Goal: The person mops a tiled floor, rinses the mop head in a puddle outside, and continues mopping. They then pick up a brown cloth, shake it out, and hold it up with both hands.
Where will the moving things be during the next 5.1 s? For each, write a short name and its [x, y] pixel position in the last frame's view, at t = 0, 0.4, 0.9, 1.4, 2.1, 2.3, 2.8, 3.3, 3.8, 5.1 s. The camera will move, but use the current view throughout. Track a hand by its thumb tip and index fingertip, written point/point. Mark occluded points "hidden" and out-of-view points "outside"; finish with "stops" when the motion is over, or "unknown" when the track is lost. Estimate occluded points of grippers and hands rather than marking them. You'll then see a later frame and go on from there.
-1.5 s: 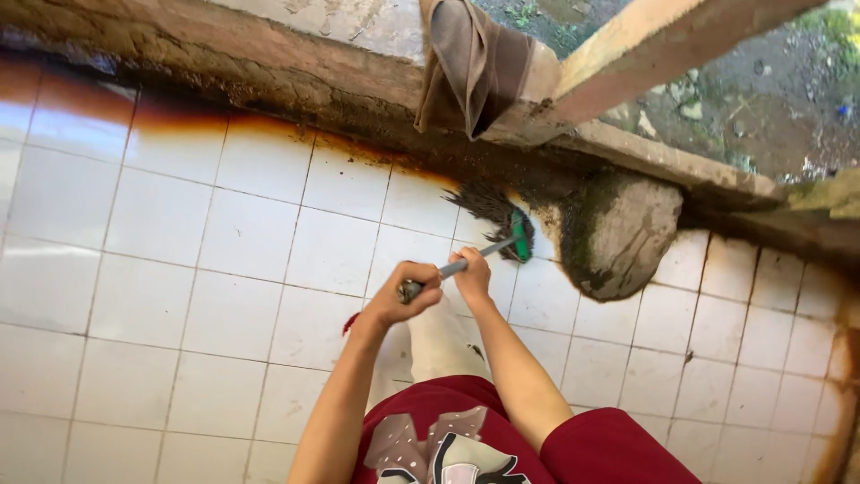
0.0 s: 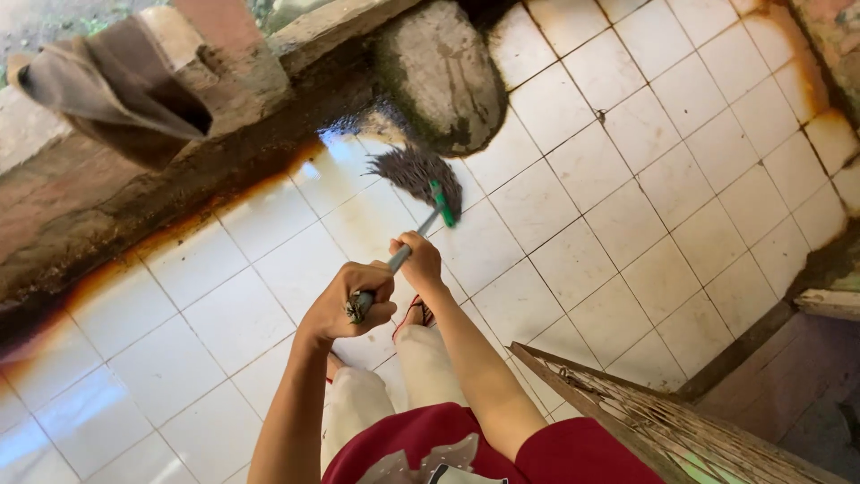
string mop with gray handle and green head: [426, 225] [520, 213] [535, 171] [587, 88] outside outside outside outside outside outside
left hand: [386, 307]/[364, 300] [492, 293]/[477, 289] [529, 223]/[517, 223] [584, 138]/[574, 135] [698, 33]/[690, 28] outside outside outside outside outside
right hand: [390, 243]/[399, 252] [474, 233]/[482, 241] [485, 203]/[507, 188] [543, 154]/[564, 138] [651, 27]/[657, 20] outside outside outside outside outside

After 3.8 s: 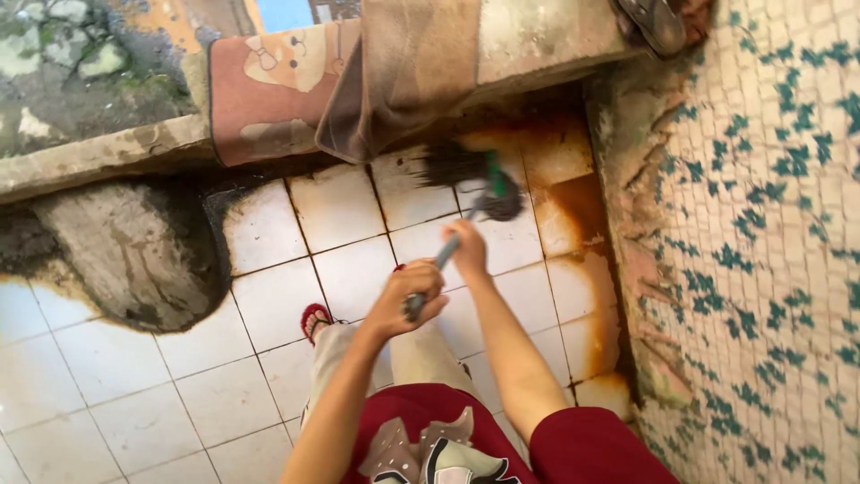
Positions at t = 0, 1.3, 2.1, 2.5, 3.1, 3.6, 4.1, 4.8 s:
string mop with gray handle and green head: [473, 212] [375, 205] [562, 147] [403, 174] [292, 218] [519, 179] [586, 161] [306, 246]
left hand: [445, 305]/[420, 300] [354, 333]/[319, 343] [521, 229]/[508, 230] [385, 258]/[369, 269] [306, 329]/[282, 346] [490, 278]/[463, 276] [566, 252]/[555, 252] [350, 347]/[340, 364]
right hand: [444, 230]/[449, 234] [328, 249]/[336, 252] [512, 185]/[513, 187] [377, 223]/[384, 225] [275, 278]/[287, 275] [459, 215]/[459, 219] [523, 200]/[531, 204] [305, 296]/[316, 292]

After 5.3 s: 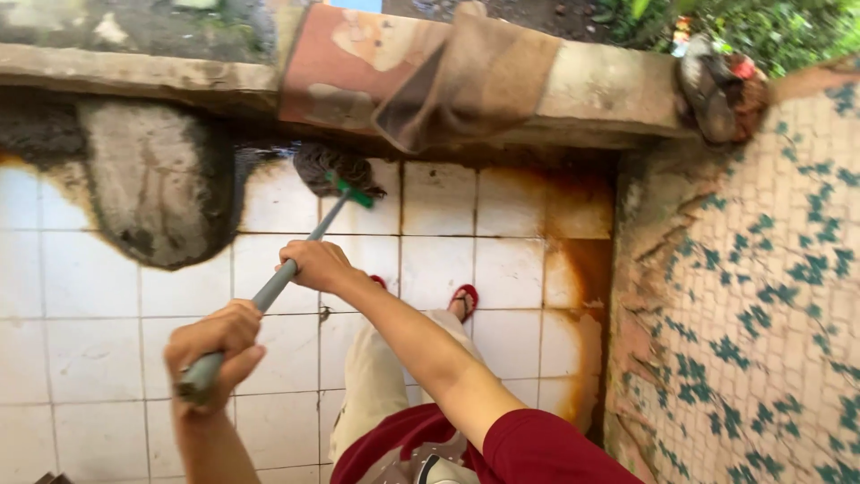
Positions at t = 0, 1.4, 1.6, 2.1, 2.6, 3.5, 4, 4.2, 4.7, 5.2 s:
string mop with gray handle and green head: [328, 221] [298, 239] [222, 246] [362, 223] [566, 227] [290, 200] [108, 46] outside outside outside
left hand: [262, 350]/[231, 358] [269, 352]/[253, 371] [245, 357]/[227, 374] [269, 363]/[239, 367] [510, 309]/[496, 306] [324, 288]/[305, 290] [130, 157]/[84, 116] [181, 117]/[132, 82] outside outside
right hand: [276, 269]/[291, 271] [287, 286]/[298, 285] [239, 296]/[246, 291] [316, 269]/[319, 269] [507, 249]/[513, 254] [306, 223]/[310, 222] outside outside unknown

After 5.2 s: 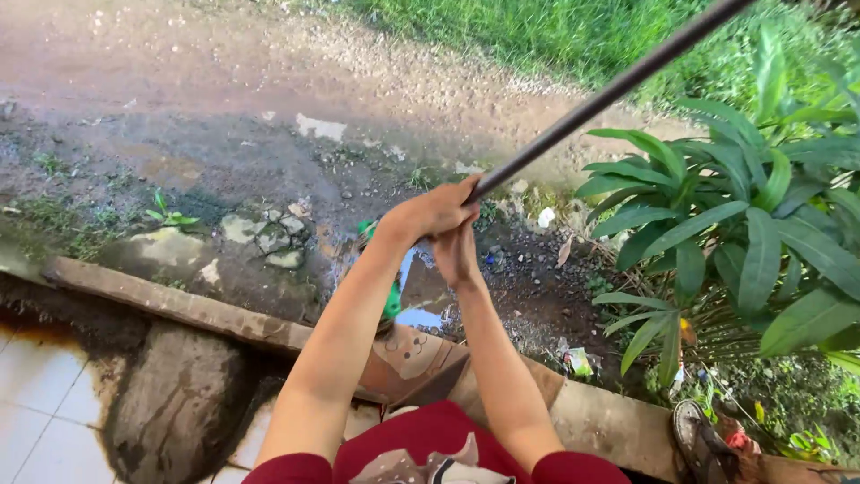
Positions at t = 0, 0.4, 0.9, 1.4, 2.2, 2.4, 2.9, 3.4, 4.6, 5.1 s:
string mop with gray handle and green head: [486, 184] [487, 171] [428, 168] [404, 183] [465, 187] [482, 173] [511, 192] [530, 230] [531, 179] [512, 246]
left hand: [474, 210]/[483, 182] [475, 150]/[461, 113] [400, 242]/[353, 200] [419, 235]/[427, 219] [479, 230]/[488, 217] [491, 211]/[497, 201] [494, 238]/[495, 231] [497, 266]/[501, 237] [495, 229]/[512, 205] [487, 263]/[496, 254]
right hand: [471, 211]/[443, 192] [504, 167]/[481, 165] [484, 124]/[450, 132] [459, 198]/[424, 190] [546, 262]/[524, 241] [555, 255]/[535, 243] [413, 269]/[421, 273] [422, 281]/[429, 277] [575, 286]/[551, 260] [382, 286]/[381, 274]

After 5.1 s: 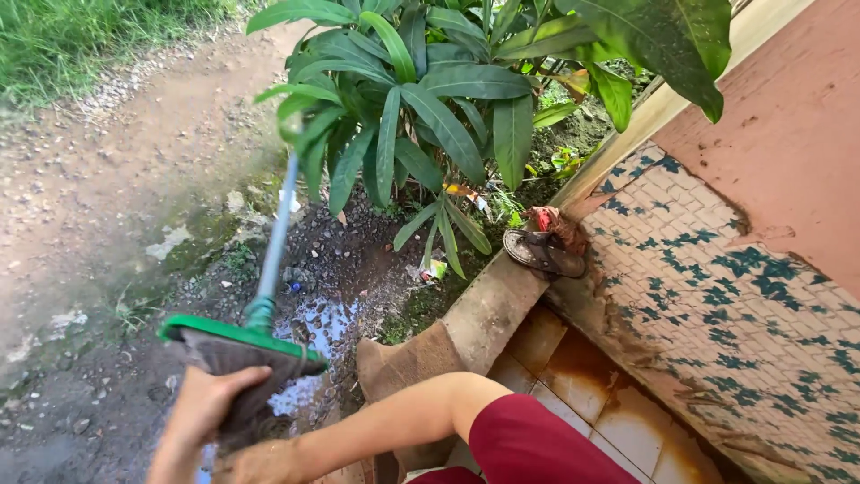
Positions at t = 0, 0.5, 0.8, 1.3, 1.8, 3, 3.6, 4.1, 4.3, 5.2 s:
string mop with gray handle and green head: [261, 315] [267, 314] [236, 310] [196, 300] [163, 355] [334, 312] [596, 440] outside outside outside
left hand: [262, 372]/[257, 351] [283, 366]/[259, 370] [253, 368]/[231, 361] [203, 419]/[177, 406] [137, 479]/[109, 461] [191, 442]/[176, 426] [454, 475]/[455, 455] outside outside outside

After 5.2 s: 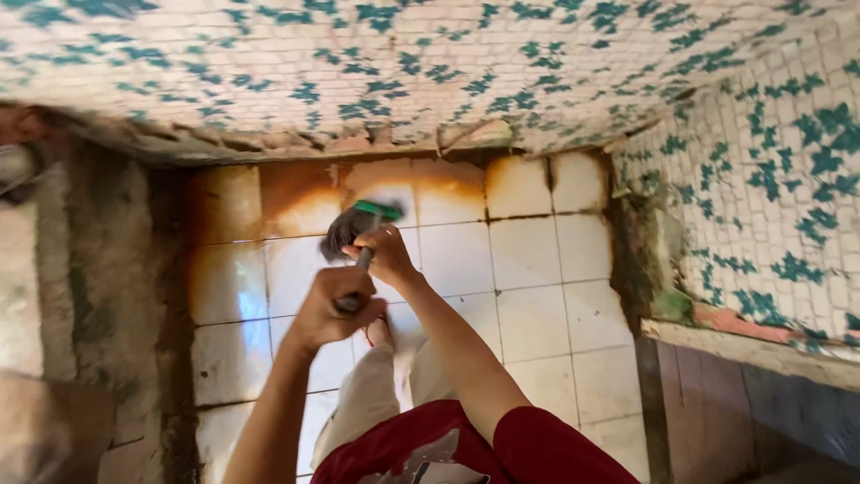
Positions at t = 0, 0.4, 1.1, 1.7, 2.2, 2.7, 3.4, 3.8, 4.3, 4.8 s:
string mop with gray handle and green head: [374, 226] [494, 257] [301, 236] [388, 242] [522, 270] [217, 276] [405, 286] [558, 279] [383, 317] [223, 360]
left hand: [383, 305]/[365, 304] [461, 311]/[448, 310] [241, 338]/[235, 360] [291, 348]/[283, 340] [466, 331]/[447, 332] [189, 374]/[182, 384] [312, 389]/[292, 390] [516, 351]/[503, 347] [327, 438]/[308, 450] outside
right hand: [344, 255]/[360, 253] [458, 268]/[467, 270] [280, 300]/[291, 299] [348, 292]/[349, 291] [490, 287]/[503, 295] [232, 320]/[245, 315] [358, 324]/[362, 326] [520, 303]/[527, 303] [358, 350]/[366, 351] [198, 397]/[210, 398]

